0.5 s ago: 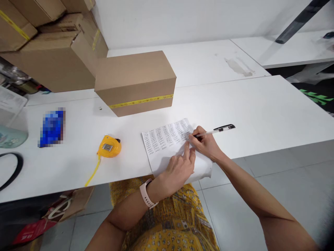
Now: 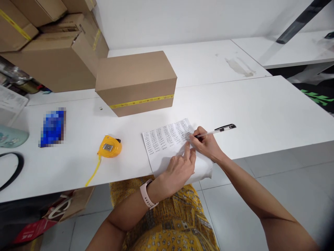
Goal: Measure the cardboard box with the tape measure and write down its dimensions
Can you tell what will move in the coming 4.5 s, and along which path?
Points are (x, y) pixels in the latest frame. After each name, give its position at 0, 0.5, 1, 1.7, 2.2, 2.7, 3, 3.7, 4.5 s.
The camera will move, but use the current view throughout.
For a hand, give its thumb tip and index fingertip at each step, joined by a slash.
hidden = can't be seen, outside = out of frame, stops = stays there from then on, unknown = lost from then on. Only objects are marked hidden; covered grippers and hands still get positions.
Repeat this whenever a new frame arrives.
yellow tape measure: (110, 147) (110, 147) (111, 148) (132, 140) (65, 74) (75, 71) (73, 69) (73, 70) (106, 115)
black and clear pen: (214, 131) (223, 137) (210, 163) stops
left hand: (192, 169)/(193, 149) (187, 169)/(188, 154) (122, 153)/(114, 140) (131, 142)/(138, 127) (51, 62)/(69, 62) (65, 58)/(80, 61) (64, 57)/(76, 60) (65, 58)/(76, 62) (93, 121)/(114, 105)
right hand: (189, 137)/(195, 139) (204, 127)/(204, 126) (184, 157)/(178, 144) (141, 127)/(149, 139) (163, 47)/(174, 56) (162, 64)/(167, 61) (162, 63)/(166, 65) (162, 64)/(167, 65) (153, 42)/(157, 48)

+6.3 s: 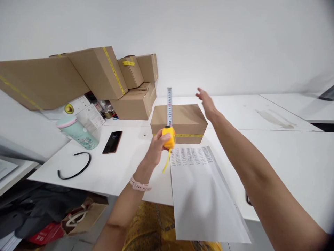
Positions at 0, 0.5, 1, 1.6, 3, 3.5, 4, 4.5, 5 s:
yellow tape measure: (169, 137) (148, 130) (166, 137) (180, 150) (177, 218) (182, 219) (145, 166) stops
black and clear pen: (248, 199) (248, 199) (248, 199) (248, 199) (248, 199) (248, 199) (249, 182) (255, 167) (238, 159)
cardboard box with yellow tape stripe: (178, 123) (180, 124) (177, 113) (176, 113) (176, 123) stops
left hand: (172, 134)/(173, 133) (149, 126)/(150, 125) (169, 137)/(168, 130) (183, 151)/(182, 144) (178, 240)/(180, 196) (185, 242)/(179, 187) (148, 170)/(144, 155) (216, 194)/(218, 180) (221, 195)/(218, 175)
right hand: (201, 91)/(195, 92) (201, 109)/(201, 106) (194, 96)/(190, 99) (192, 98)/(183, 94) (216, 130)/(200, 130) (207, 197)/(203, 191) (247, 175)/(242, 170) (241, 157)/(233, 162) (216, 155)/(218, 158)

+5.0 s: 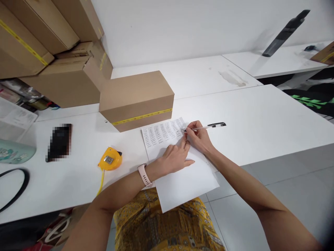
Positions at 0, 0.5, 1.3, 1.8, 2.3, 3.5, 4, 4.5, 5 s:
right hand: (186, 128)/(189, 129) (187, 130)/(193, 133) stops

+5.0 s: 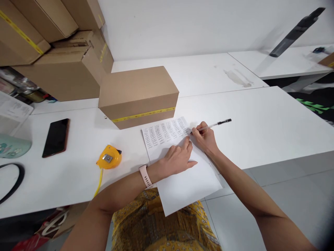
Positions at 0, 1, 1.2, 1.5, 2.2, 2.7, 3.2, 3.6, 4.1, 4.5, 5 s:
yellow tape measure: (109, 158) (109, 158) (109, 158) (109, 158) (111, 157) (111, 158) (95, 154) (72, 119) (115, 159) (109, 165) (158, 199)
black and clear pen: (210, 126) (211, 126) (211, 126) (216, 131) (207, 145) stops
cardboard box with yellow tape stripe: (139, 97) (139, 97) (139, 97) (139, 97) (139, 97) (139, 97) (139, 97) (139, 97) (166, 111) (165, 119) (165, 119)
left hand: (196, 163)/(189, 142) (196, 163)/(189, 142) (196, 163)/(190, 142) (194, 163)/(191, 146) (118, 164)/(104, 151) (120, 163)/(109, 156) (91, 155)/(101, 149) (44, 118)/(81, 111) (93, 174)/(120, 147) (93, 180)/(116, 153) (152, 211)/(163, 187)
right hand: (193, 129)/(198, 133) (193, 129)/(198, 132) (194, 127)/(199, 131) (208, 123)/(204, 121) (215, 126)/(212, 119) (216, 129)/(213, 124) (219, 129)/(216, 123) (187, 85)/(177, 86) (215, 103)/(200, 92) (223, 141)/(218, 135) (185, 175)/(173, 191)

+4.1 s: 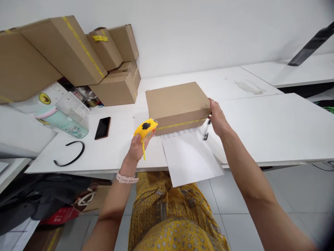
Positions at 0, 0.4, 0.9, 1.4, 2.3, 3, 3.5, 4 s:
yellow tape measure: (146, 129) (142, 135) (169, 159) (135, 111) (137, 106) (149, 120) (194, 133) (198, 136)
left hand: (137, 132)/(148, 126) (134, 139)/(144, 131) (165, 160)/(172, 156) (130, 105)/(140, 112) (134, 97)/(140, 105) (148, 120)/(156, 119) (196, 123)/(198, 126) (202, 129)/(199, 129)
right hand: (212, 102)/(204, 96) (221, 131)/(220, 129) (187, 144)/(180, 159) (226, 80)/(230, 90) (197, 94)/(196, 100) (205, 65)/(207, 75) (173, 87)/(177, 92) (173, 84)/(175, 90)

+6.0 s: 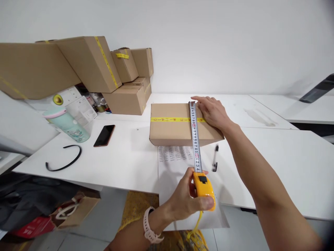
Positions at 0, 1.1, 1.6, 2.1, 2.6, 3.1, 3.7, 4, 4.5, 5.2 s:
yellow tape measure: (204, 190) (202, 190) (199, 197) (178, 215) (175, 213) (156, 234) (152, 188) (138, 163) stops
black and clear pen: (216, 158) (216, 158) (216, 158) (216, 158) (216, 158) (216, 158) (216, 158) (213, 154) (225, 161) (232, 181)
cardboard box with yellow tape stripe: (184, 123) (184, 123) (185, 122) (175, 140) (171, 129) stops
left hand: (218, 206)/(207, 177) (216, 206)/(206, 180) (209, 226)/(201, 186) (178, 243)/(183, 202) (174, 242)/(181, 197) outside/(170, 223) (152, 200)/(148, 177) (141, 167)/(137, 156) (171, 202)/(170, 172) (175, 198)/(179, 171)
right hand: (202, 105)/(191, 100) (201, 106)/(190, 102) (199, 108)/(194, 102) (192, 132)/(195, 119) (182, 140)/(185, 127) (225, 151)/(213, 140) (192, 169)/(190, 168) (210, 158)/(216, 154) (227, 165)/(221, 160) (231, 184)/(227, 178)

